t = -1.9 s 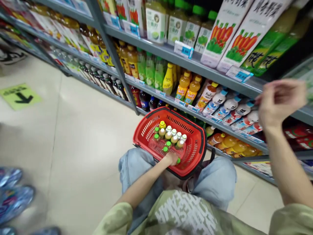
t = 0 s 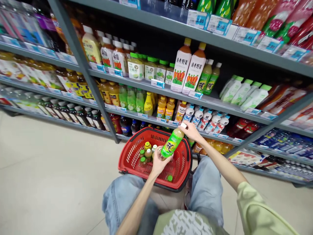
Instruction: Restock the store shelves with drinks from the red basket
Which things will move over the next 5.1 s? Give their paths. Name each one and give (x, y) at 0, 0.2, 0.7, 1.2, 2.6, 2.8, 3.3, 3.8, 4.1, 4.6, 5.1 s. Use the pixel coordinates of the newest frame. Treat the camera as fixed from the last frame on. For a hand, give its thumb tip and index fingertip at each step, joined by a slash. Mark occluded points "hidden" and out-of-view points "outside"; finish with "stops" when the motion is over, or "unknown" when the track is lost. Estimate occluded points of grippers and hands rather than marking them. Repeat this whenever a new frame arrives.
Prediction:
green-label juice bottle with white cap: (173, 142) (172, 143) (171, 147) (174, 144) (225, 82) (221, 85) (220, 84) (220, 82) (219, 83) (220, 85) (220, 85)
green-label juice bottle with white cap: (163, 156) (163, 156) (163, 156) (163, 156) (163, 156) (163, 156) (163, 156) (163, 156) (163, 156) (163, 156) (172, 147)
left hand: (171, 156)/(163, 147) (170, 158)/(163, 149) (157, 151)/(171, 162) (171, 159)/(165, 152) (172, 165)/(175, 161) (171, 165)/(174, 160) (169, 166)/(174, 160) (166, 168)/(171, 163) (167, 170)/(169, 167) unknown
right hand: (179, 126)/(182, 129) (178, 126)/(182, 129) (175, 129)/(180, 132) (176, 127)/(178, 128) (219, 82)/(232, 70) (216, 82)/(227, 72) (218, 86)/(223, 70) (220, 81)/(225, 67) (219, 79)/(225, 69) (181, 140)/(180, 137) unknown

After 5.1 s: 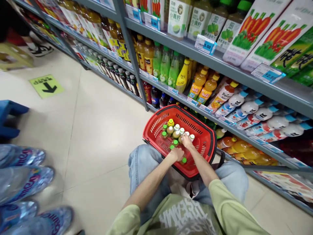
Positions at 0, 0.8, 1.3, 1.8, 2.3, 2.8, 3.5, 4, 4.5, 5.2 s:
green-label juice bottle with white cap: (197, 135) (259, 121) outside outside outside outside stops
green-label juice bottle with white cap: (176, 134) (176, 134) (176, 134) (176, 134) (176, 134) (176, 134) (179, 133) (197, 128) (199, 134) (195, 141)
left hand: (184, 157)/(181, 155) (178, 154)/(178, 148) (178, 153)/(180, 148) (179, 153)/(180, 149) (180, 156)/(179, 152) unknown

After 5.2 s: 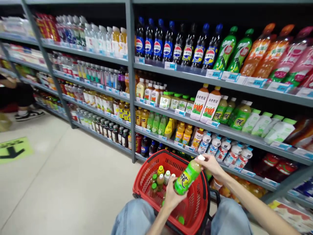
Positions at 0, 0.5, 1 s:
green-label juice bottle with white cap: (188, 176) (221, 144) (243, 111)
left hand: (185, 191)/(179, 178) (183, 208)/(184, 201) (178, 209)/(179, 200)
right hand: (194, 160)/(196, 161) (225, 137)/(226, 136) (245, 101)/(249, 102)

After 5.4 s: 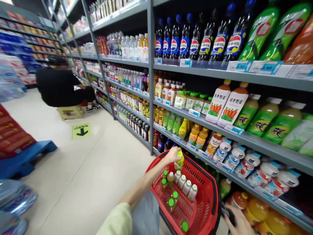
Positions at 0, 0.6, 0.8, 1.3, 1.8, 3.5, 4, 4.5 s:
yellow and green bottle with yellow cap: (179, 161) (206, 157) (213, 159) (224, 167) (233, 184) (268, 225) (285, 228) (302, 226)
left hand: (180, 157)/(182, 153) (217, 135)/(216, 125) (226, 133)/(213, 131) (245, 139)/(225, 135) (254, 156)/(233, 154) (306, 205)/(279, 196) outside/(284, 198) outside

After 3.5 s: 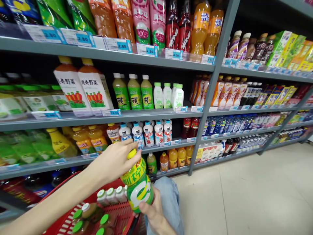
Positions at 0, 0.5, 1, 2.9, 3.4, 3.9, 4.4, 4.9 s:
yellow and green bottle with yellow cap: (137, 181) (143, 175) (135, 170) (195, 94) hidden hidden hidden hidden
small white bottle with pale green cap: (130, 197) (130, 197) (130, 197) (130, 197) (130, 197) (130, 197) (131, 197) (103, 199)
left hand: (142, 150)/(137, 155) (149, 149)/(143, 153) (152, 148)/(146, 150) unknown
right hand: (140, 205)/(139, 190) (156, 191)/(147, 192) (139, 177)/(150, 150) (187, 85)/(199, 81) (148, 160)/(145, 161) (126, 196)/(127, 190) (127, 198)/(128, 194) (97, 189)/(102, 186)

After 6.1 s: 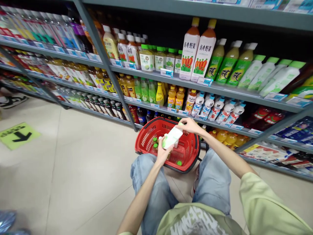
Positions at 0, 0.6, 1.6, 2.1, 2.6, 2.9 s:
small white bottle with pale green cap: (173, 137) (241, 83) hidden hidden hidden (257, 83)
small white bottle with pale green cap: (174, 141) (174, 141) (174, 141) (175, 142) (176, 142) (180, 135)
left hand: (171, 145)/(166, 139) (173, 150)/(176, 145) (173, 147)/(170, 149) unknown
right hand: (174, 128)/(177, 128) (260, 72)/(256, 67) unknown

